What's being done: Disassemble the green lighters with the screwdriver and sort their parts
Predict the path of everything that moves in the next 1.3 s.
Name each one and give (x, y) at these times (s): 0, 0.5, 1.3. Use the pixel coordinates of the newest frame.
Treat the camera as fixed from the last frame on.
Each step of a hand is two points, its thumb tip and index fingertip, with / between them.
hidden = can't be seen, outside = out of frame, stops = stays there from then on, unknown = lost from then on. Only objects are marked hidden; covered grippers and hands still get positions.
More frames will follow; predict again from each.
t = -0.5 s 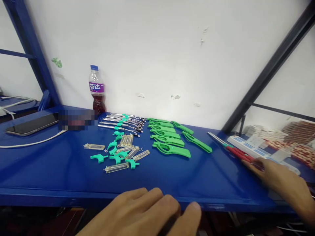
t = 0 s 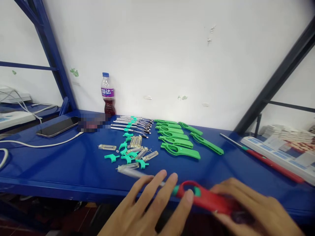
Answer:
red long-neck lighter: (197, 195) (155, 179) (155, 179)
dark-handled screwdriver: (240, 217) (233, 168) (217, 161)
left hand: (171, 218)/(190, 200) (145, 183)/(154, 170) (145, 185)/(152, 170)
right hand: (211, 211)/(210, 195) (247, 153)/(226, 180) (222, 149)/(214, 178)

